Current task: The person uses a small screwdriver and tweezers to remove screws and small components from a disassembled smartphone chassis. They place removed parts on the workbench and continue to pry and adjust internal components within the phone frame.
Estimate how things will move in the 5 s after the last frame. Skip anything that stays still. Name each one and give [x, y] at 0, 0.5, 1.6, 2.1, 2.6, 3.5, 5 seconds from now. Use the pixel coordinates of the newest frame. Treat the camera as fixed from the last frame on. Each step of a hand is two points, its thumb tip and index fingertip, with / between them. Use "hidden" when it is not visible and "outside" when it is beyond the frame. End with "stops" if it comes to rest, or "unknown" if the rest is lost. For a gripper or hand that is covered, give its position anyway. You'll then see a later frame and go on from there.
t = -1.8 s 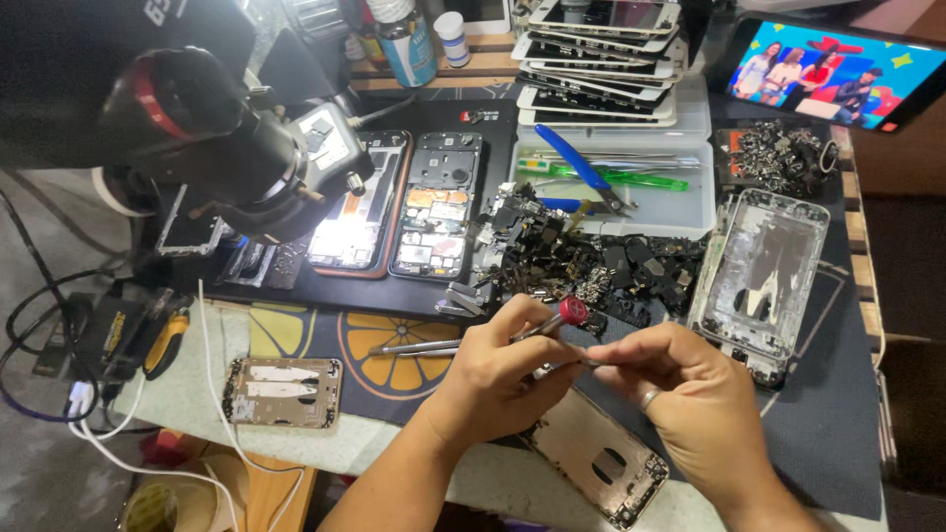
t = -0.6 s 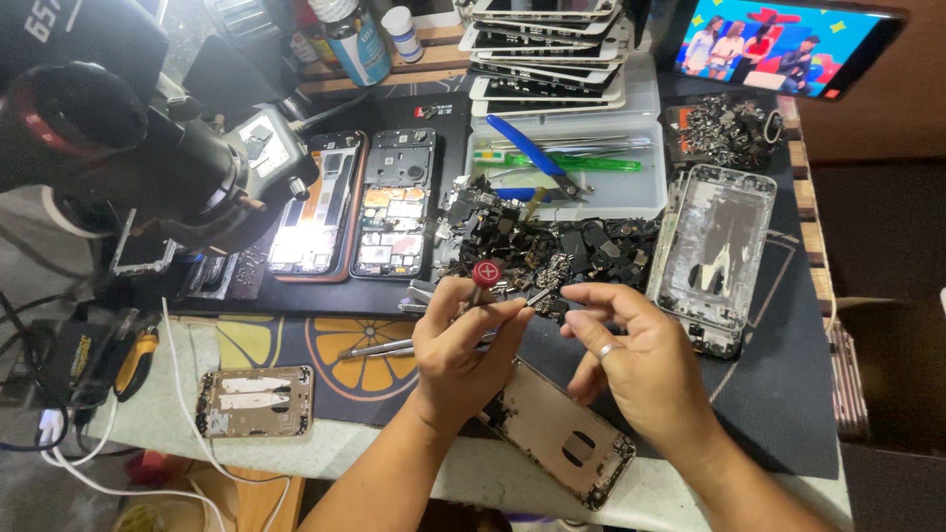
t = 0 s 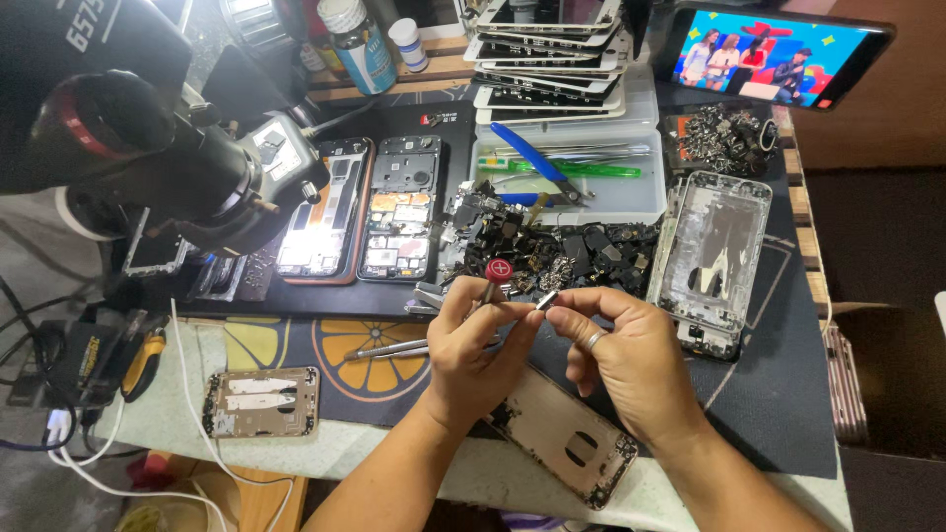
small screwdriver with red cap: [489, 293] [486, 284] [450, 337] [464, 320] [506, 345] [373, 308] [396, 287]
gold phone chassis: [562, 434] [562, 434] [562, 434] [562, 434] [562, 434] [535, 429] [537, 421]
small silver rectangular component: [547, 300] [544, 299] [497, 329] [518, 344] [538, 357] [409, 302] [421, 291]
left hand: [538, 312]/[526, 306] [534, 309]/[523, 302] [488, 342]/[490, 334] [508, 330]/[500, 320] [532, 358]/[525, 354] [406, 320]/[401, 302] [428, 295]/[426, 275]
right hand: [557, 314]/[550, 309] [557, 307]/[549, 308] [524, 334]/[516, 295] [588, 325]/[583, 301] [561, 368]/[554, 346] [527, 401]/[537, 387] [514, 426]/[528, 404]

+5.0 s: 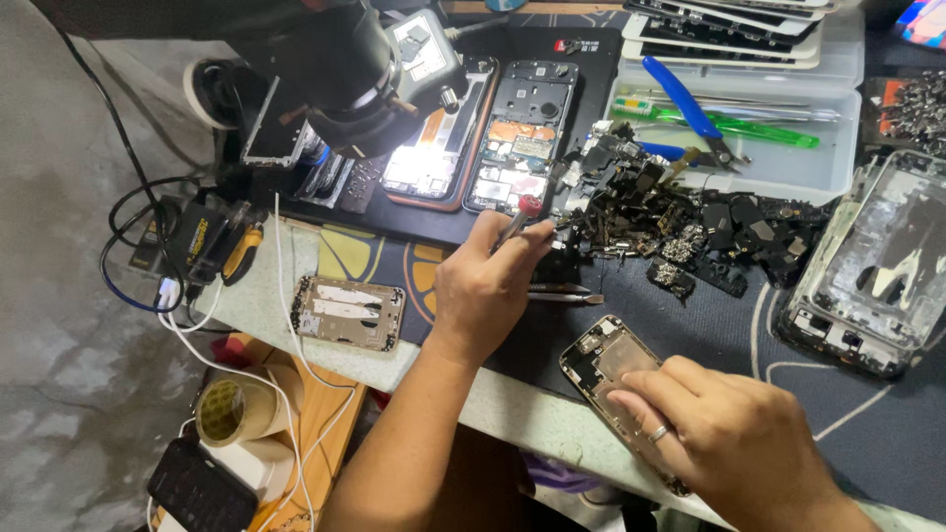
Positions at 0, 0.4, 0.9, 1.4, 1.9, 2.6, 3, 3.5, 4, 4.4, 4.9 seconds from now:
small screwdriver with red cap: [513, 228] [434, 294] [499, 326] [538, 353] [544, 351] [551, 355] [569, 372] [590, 401] [530, 364] [545, 375] [547, 380]
left hand: [546, 243]/[550, 221] [442, 311]/[409, 301] [523, 339]/[462, 295] [559, 365]/[524, 326] [560, 365]/[517, 317] [560, 363]/[525, 330] [579, 373]/[567, 364] [591, 419]/[595, 420] [546, 365]/[502, 353] [556, 388]/[527, 361] [554, 391]/[516, 351]
right hand: [614, 403]/[633, 384] [619, 479]/[643, 381] [631, 491]/[625, 406] [636, 482]/[629, 407] [642, 492]/[631, 411] [641, 499]/[627, 414] [644, 493]/[630, 415] [646, 493]/[631, 406] [642, 490]/[627, 407] [651, 502]/[634, 406] [639, 501]/[635, 413]

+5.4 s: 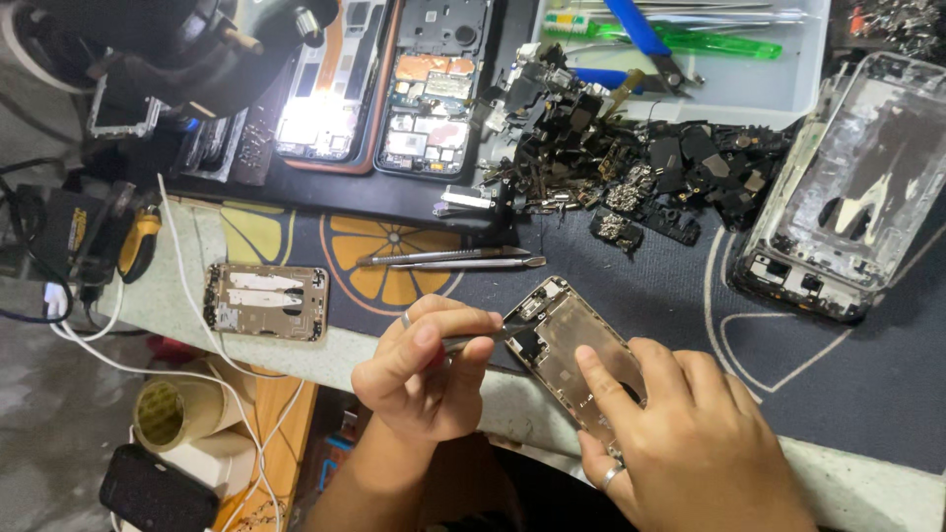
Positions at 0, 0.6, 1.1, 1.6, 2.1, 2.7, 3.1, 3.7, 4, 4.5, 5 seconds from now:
small screwdriver with red cap: [464, 341] [474, 343] [454, 350] [434, 358] [496, 390] [499, 362] [495, 366] [496, 366] [493, 363] [524, 347] [530, 333]
gold phone chassis: [578, 362] [568, 348] [600, 380] [577, 366] [583, 353] stops
left hand: [487, 335]/[422, 321] [501, 329]/[454, 324] [506, 337]/[464, 330] [454, 363]/[375, 373] [513, 398]/[480, 407] [507, 359]/[490, 370] [504, 361]/[484, 378] [509, 363]/[492, 377] [513, 362]/[497, 386] [512, 408]/[537, 354] [529, 372]/[524, 348]
right hand: [590, 443]/[586, 354] [541, 321]/[550, 307] [659, 213]/[669, 188] [605, 431]/[602, 352] [614, 406]/[598, 351] [602, 399]/[595, 354] [602, 402]/[592, 355] [604, 403]/[594, 355] [604, 405]/[594, 354] [599, 407]/[591, 356] [600, 415]/[591, 355]

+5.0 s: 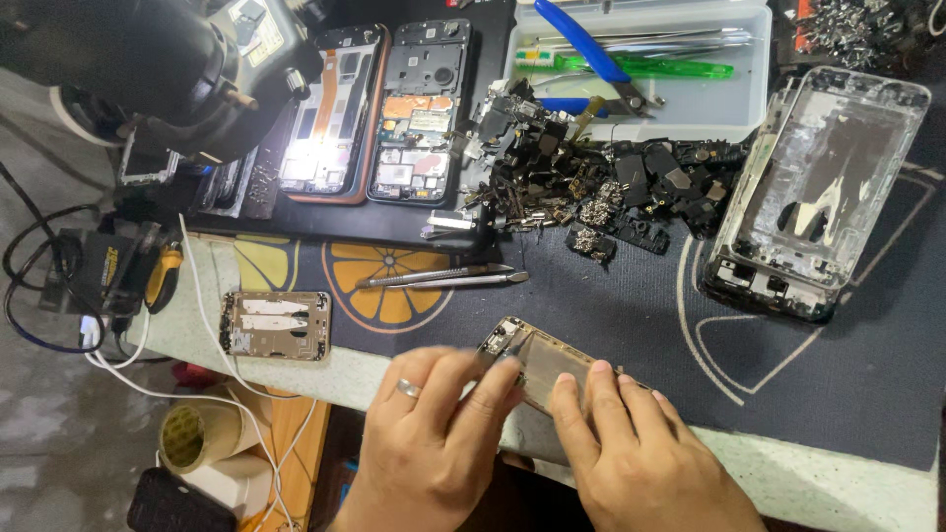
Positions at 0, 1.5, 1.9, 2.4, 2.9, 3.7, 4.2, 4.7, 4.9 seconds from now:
small screwdriver with red cap: [507, 355] [511, 359] [512, 351] [509, 347] [515, 354] [489, 348] [493, 345] [466, 324] [471, 328]
left hand: [508, 392]/[500, 368] [491, 404]/[520, 361] [493, 397]/[518, 358] [489, 393]/[514, 355] [496, 386]/[506, 353] [478, 349]/[451, 343] [483, 345]/[453, 338] [460, 331]/[431, 326] [461, 344]/[433, 338]
right hand: [584, 435]/[574, 376] [580, 429]/[568, 374] [578, 433]/[566, 376] [578, 427]/[572, 380] [582, 432]/[570, 374] [563, 396]/[586, 335] [586, 305]/[586, 277] [575, 411]/[588, 332] [585, 463]/[581, 351]

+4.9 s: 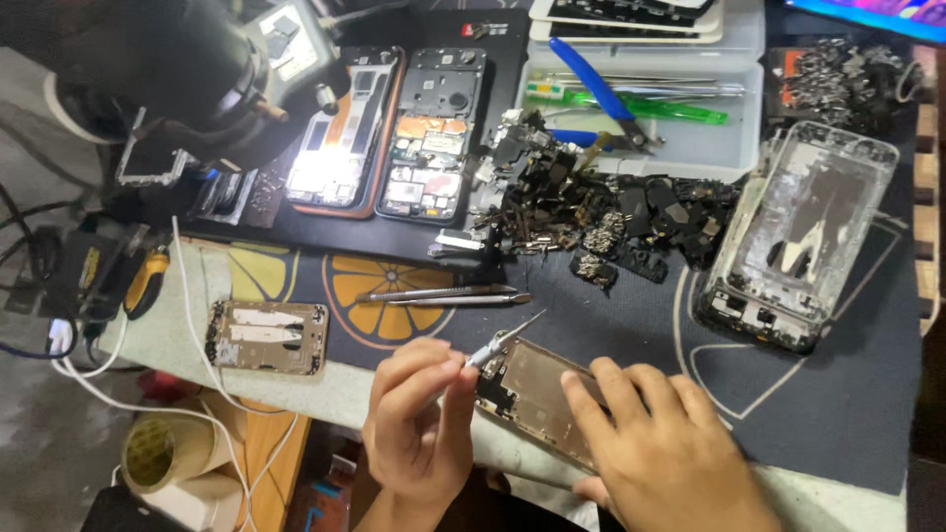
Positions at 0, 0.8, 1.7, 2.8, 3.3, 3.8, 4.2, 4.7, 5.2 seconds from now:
small screwdriver with red cap: [482, 356] [528, 381] [527, 382] [531, 380] [536, 374] [542, 375] [536, 378] [523, 387] [521, 385]
gold phone chassis: [544, 402] [556, 393] stops
left hand: [471, 371]/[447, 364] [516, 402]/[522, 382] [518, 405]/[521, 385] [524, 415]/[526, 384] [522, 405]/[528, 379] [520, 403]/[532, 378] [521, 398]/[525, 376] [510, 396]/[500, 386] [507, 391]/[497, 381]
right hand: [580, 493]/[577, 381] [591, 455]/[580, 385] [587, 452]/[582, 389] [593, 456]/[584, 382] [597, 461]/[580, 383] [600, 463]/[585, 387] [597, 459]/[585, 386] [581, 454]/[585, 387] [580, 458]/[584, 386]

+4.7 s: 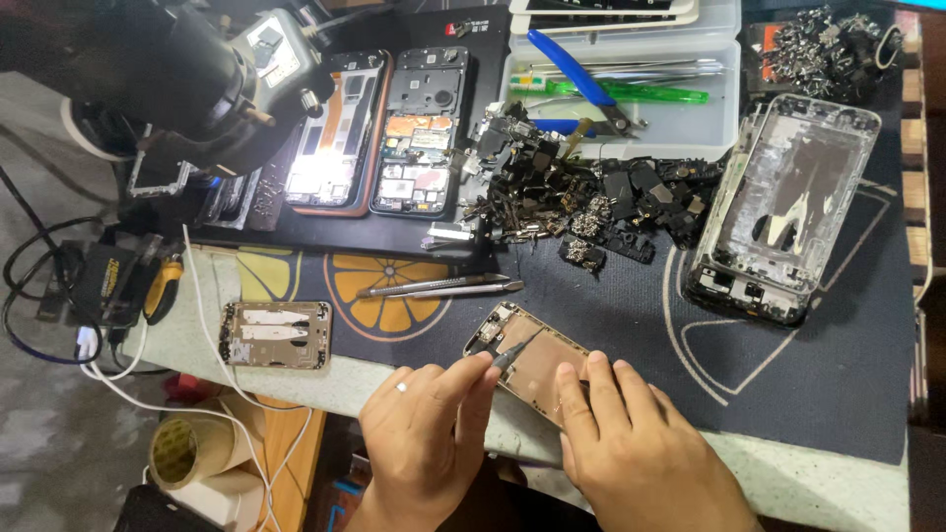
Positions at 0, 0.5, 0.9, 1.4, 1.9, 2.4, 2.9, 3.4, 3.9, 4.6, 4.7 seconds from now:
small screwdriver with red cap: [506, 359] [504, 357] [505, 369] [495, 367] [491, 361] [487, 365] [509, 345] stops
gold phone chassis: [545, 366] [545, 365] [545, 383] [548, 383] [543, 375] [533, 352] [530, 347] [531, 348] [532, 349] [535, 348] [533, 341]
left hand: [493, 369]/[481, 358] [491, 364]/[478, 354] [493, 378]/[478, 368] [483, 376]/[463, 363] [482, 372]/[466, 358] [470, 376]/[462, 358] [488, 367]/[490, 342] [492, 367]/[494, 341] [493, 370]/[501, 341] [513, 374]/[510, 348] [496, 388]/[513, 355]
right hand: [571, 427]/[574, 360] [571, 432]/[573, 360] [571, 369]/[574, 325] [579, 273]/[582, 249] [569, 463]/[578, 367] [582, 422]/[569, 349] [579, 422]/[566, 352] [578, 423]/[571, 357] [581, 423]/[571, 356] [588, 428]/[564, 351] [589, 424]/[570, 352]

